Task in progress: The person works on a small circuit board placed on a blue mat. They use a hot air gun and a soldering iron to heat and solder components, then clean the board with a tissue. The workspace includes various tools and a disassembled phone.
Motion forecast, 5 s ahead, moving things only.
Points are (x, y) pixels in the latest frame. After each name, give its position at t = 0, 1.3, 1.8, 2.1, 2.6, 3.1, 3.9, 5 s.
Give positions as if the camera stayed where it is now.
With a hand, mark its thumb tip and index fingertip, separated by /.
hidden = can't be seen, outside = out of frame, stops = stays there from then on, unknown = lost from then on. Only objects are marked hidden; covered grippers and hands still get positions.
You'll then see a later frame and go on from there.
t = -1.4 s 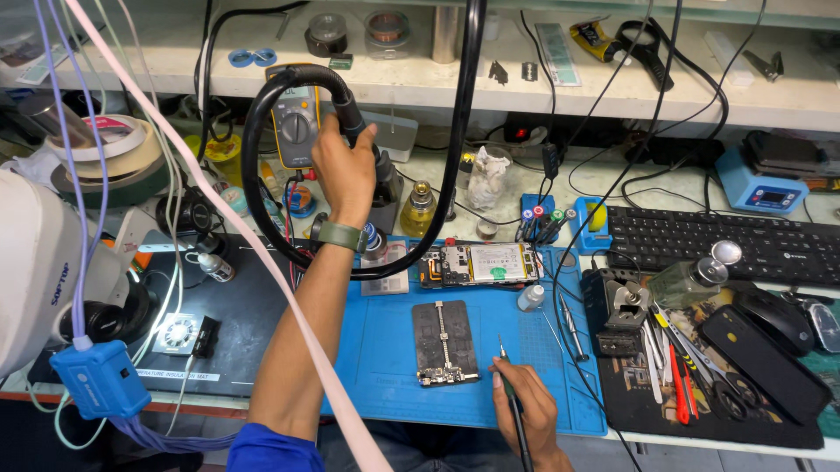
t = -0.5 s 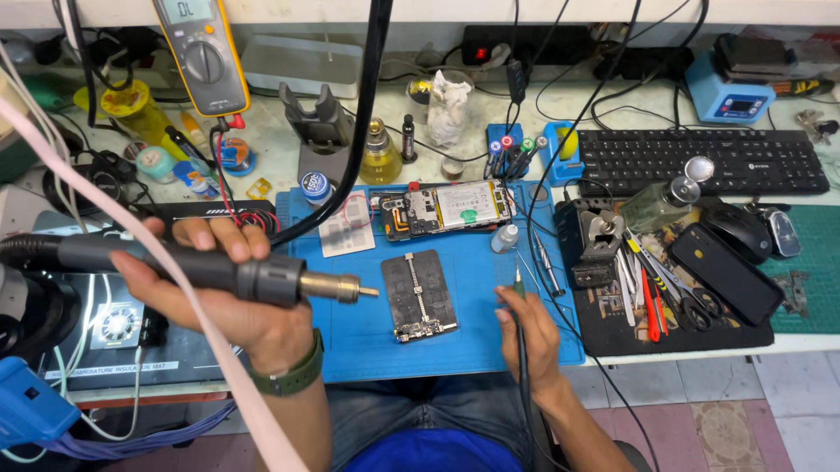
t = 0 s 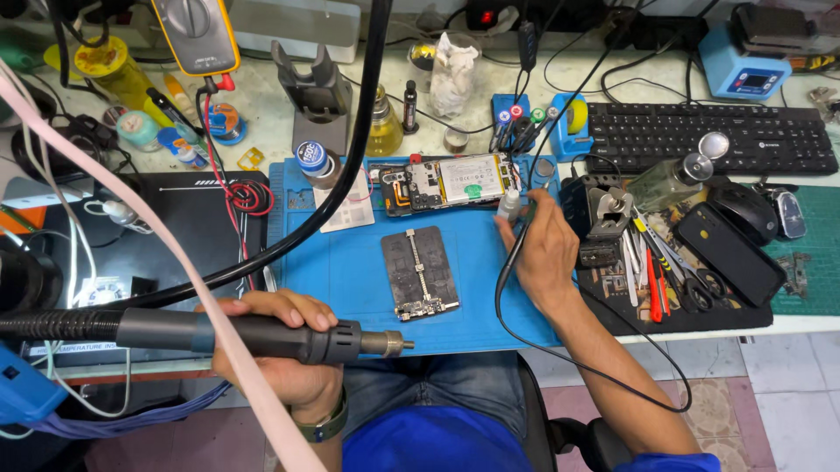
hot air gun: (256, 337) (301, 282) (302, 282) (302, 284) (302, 283) (299, 282) (301, 294) (210, 289)
green-grip soldering iron: (525, 223) (464, 297) (464, 300) (465, 301) (465, 303) (483, 302) (525, 245) (547, 294)
small plastic dropper bottle: (509, 206) (428, 295) (429, 298) (430, 300) (432, 301) (445, 306) (495, 235) (505, 242)
left hand: (213, 330)/(248, 303) (291, 289)/(274, 249) (292, 288)/(275, 250) (293, 287)/(276, 249) (293, 286)/(276, 249) (286, 283)/(268, 248) (276, 290)/(260, 255) (205, 299)/(181, 238)
right hand: (498, 218)/(531, 193) (439, 306)/(451, 281) (439, 307)/(450, 283) (440, 308)/(452, 284) (440, 309)/(452, 286) (458, 307)/(474, 282) (493, 247)/(519, 222) (538, 293)/(550, 267)

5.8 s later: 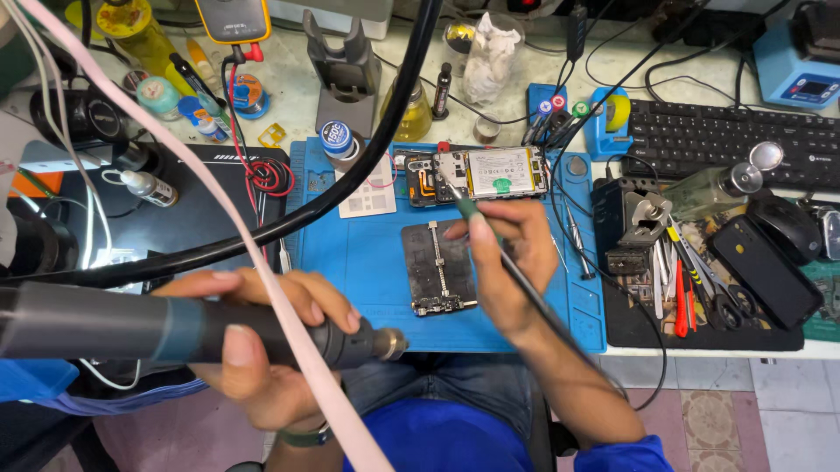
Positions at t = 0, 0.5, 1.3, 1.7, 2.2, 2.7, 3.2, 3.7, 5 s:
hot air gun: (223, 332) (258, 339) (268, 331) (272, 331) (276, 330) (306, 236) (371, 222) (364, 233) (354, 278)
green-grip soldering iron: (480, 229) (420, 158) (413, 148) (410, 150) (474, 176) (538, 284) (507, 304) (489, 293) (459, 361)
left hand: (239, 337)/(231, 276) (290, 338)/(274, 297) (297, 334)/(284, 289) (298, 331)/(282, 288) (305, 328)/(289, 290) (330, 244)/(319, 207) (406, 224)/(382, 187) (400, 237)/(379, 210) (387, 283)/(352, 244)
right hand: (469, 227)/(482, 201) (398, 155)/(411, 159) (391, 138)/(401, 144) (390, 141)/(401, 151) (431, 158)/(444, 180) (523, 292)/(520, 270) (495, 300)/(493, 299) (480, 277)/(481, 290) (450, 349)/(455, 339)

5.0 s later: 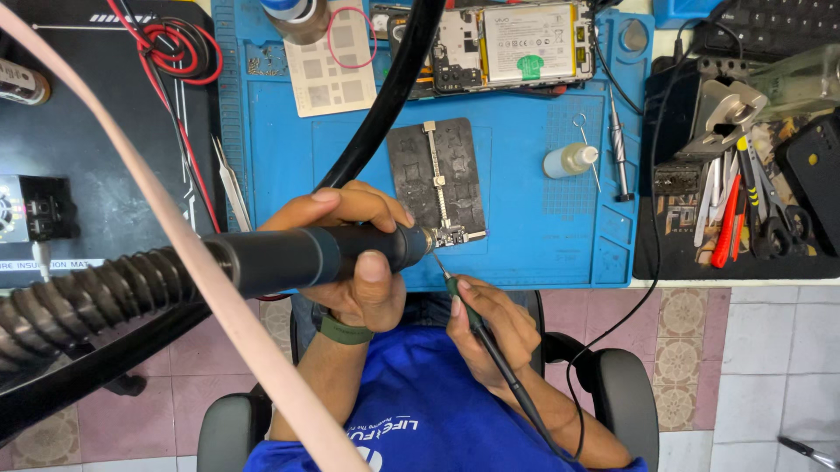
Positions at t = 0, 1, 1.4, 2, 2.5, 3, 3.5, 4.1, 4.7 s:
hot air gun: (328, 253) (303, 239) (304, 238) (315, 237) (334, 234) (328, 233) (341, 227) (341, 230) (333, 245)
green-grip soldering iron: (469, 312) (461, 306) (461, 303) (465, 306) (474, 301) (472, 300) (474, 297) (514, 283) (585, 300)
left hand: (379, 260)/(321, 196) (342, 243)/(296, 181) (345, 239)/(297, 177) (362, 234)/(310, 175) (378, 223)/(329, 173) (371, 223)/(320, 173) (378, 218)/(331, 167) (378, 214)/(331, 158) (365, 227)/(324, 181)
right hand: (457, 296)/(465, 286) (449, 283)/(458, 285) (451, 280)/(460, 283) (456, 284)/(465, 287) (464, 282)/(472, 281) (460, 280)/(467, 280) (463, 279)/(470, 275) (493, 270)/(500, 257) (565, 294)/(580, 275)

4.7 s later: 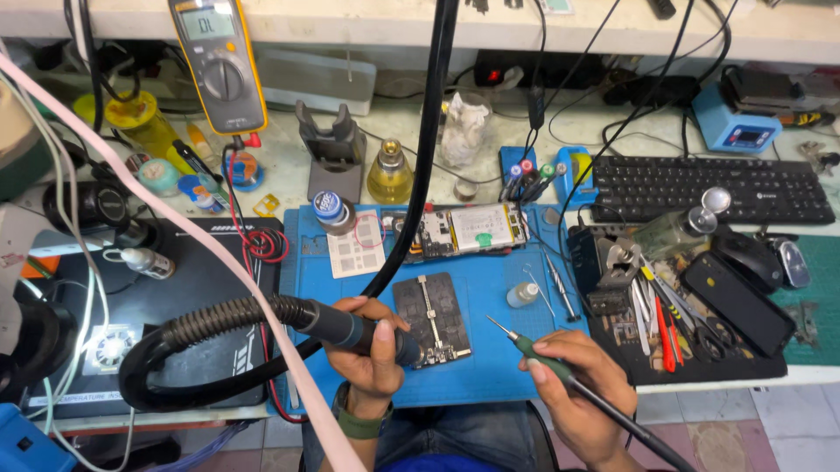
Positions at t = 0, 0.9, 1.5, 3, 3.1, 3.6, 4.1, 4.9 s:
hot air gun: (365, 336) (362, 322) (355, 322) stops
green-grip soldering iron: (546, 364) (501, 341) (493, 342) (495, 347) (494, 347) (496, 349) (487, 341) (468, 331)
right hand: (531, 362)/(538, 346) (484, 342)/(479, 338) (475, 349)/(467, 340) (477, 348)/(473, 345) (477, 348)/(473, 345) (476, 349)/(474, 346) (468, 339)/(468, 342) (457, 322)/(460, 334)

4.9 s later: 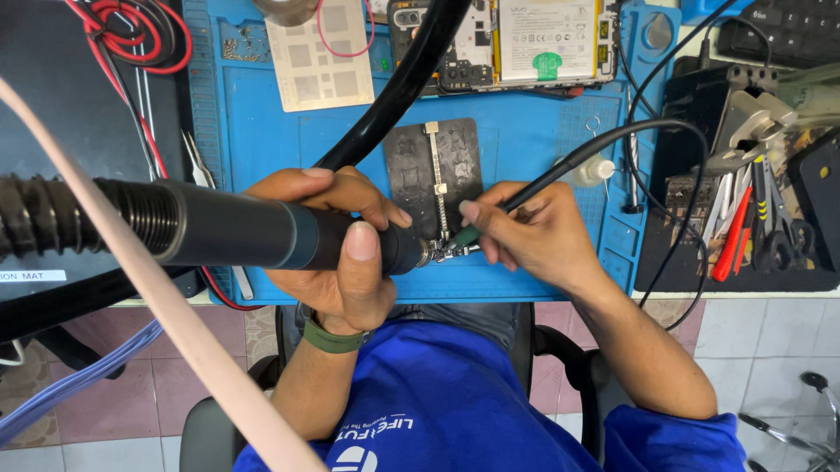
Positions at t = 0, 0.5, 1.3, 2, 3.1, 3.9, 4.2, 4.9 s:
hot air gun: (312, 237) (278, 254) outside hidden outside hidden hidden hidden
green-grip soldering iron: (483, 222) (526, 238) (567, 280) (570, 252) (588, 267) (671, 273) (678, 276) (544, 312)
silver tweezers: (202, 176) (202, 176) (202, 176) (202, 176) (202, 176) (202, 176) (224, 149) (478, 268)
left hand: (366, 224)/(313, 173) (334, 242)/(280, 187) outside unknown
right hand: (471, 208)/(471, 223) (510, 224)/(503, 233) (552, 270)/(568, 249) (556, 250)/(577, 231) (573, 256)/(597, 238) (643, 271)/(656, 255) (653, 275)/(668, 247) (479, 320)/(524, 309)

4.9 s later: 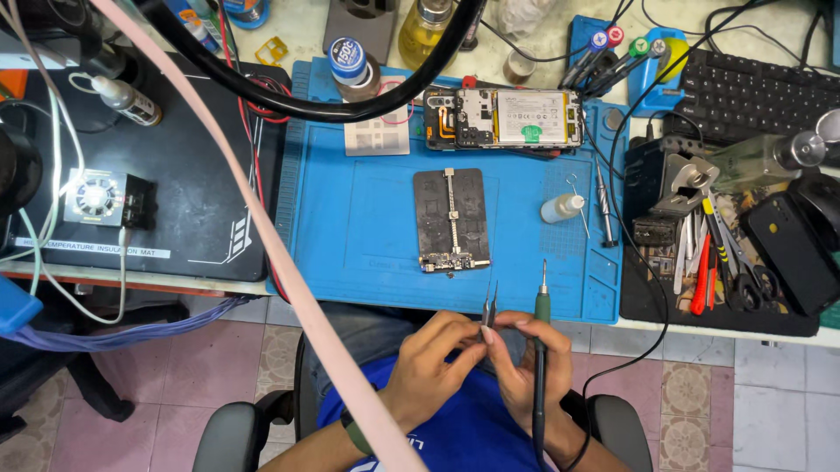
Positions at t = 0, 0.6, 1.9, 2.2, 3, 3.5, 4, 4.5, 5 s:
green-grip soldering iron: (541, 325) (536, 297) (474, 184) (502, 181) (491, 194) (545, 236) (559, 291) (550, 302) (514, 315)
silver tweezers: (488, 315) (492, 296) (432, 201) (463, 210) (455, 218) (484, 236) (530, 238) stops
tiny metal component: (450, 275) (450, 275) (399, 188) (416, 226) (425, 215) hidden hidden hidden hidden
left hand: (483, 348)/(480, 328) (391, 294)/(386, 284) (382, 286)/(380, 276) (384, 286)/(382, 276) (383, 288)/(382, 278) (395, 277)/(390, 269) (399, 248)/(396, 239) (405, 261)/(400, 252) (430, 280)/(424, 260)
right hand: (489, 335)/(525, 322) (509, 312)/(516, 295) (451, 210)/(455, 184) (487, 213)/(488, 186) (475, 225)/(473, 197) (502, 257)/(514, 240) (528, 288)/(538, 273) (549, 309)/(548, 288) (505, 300)/(506, 301)

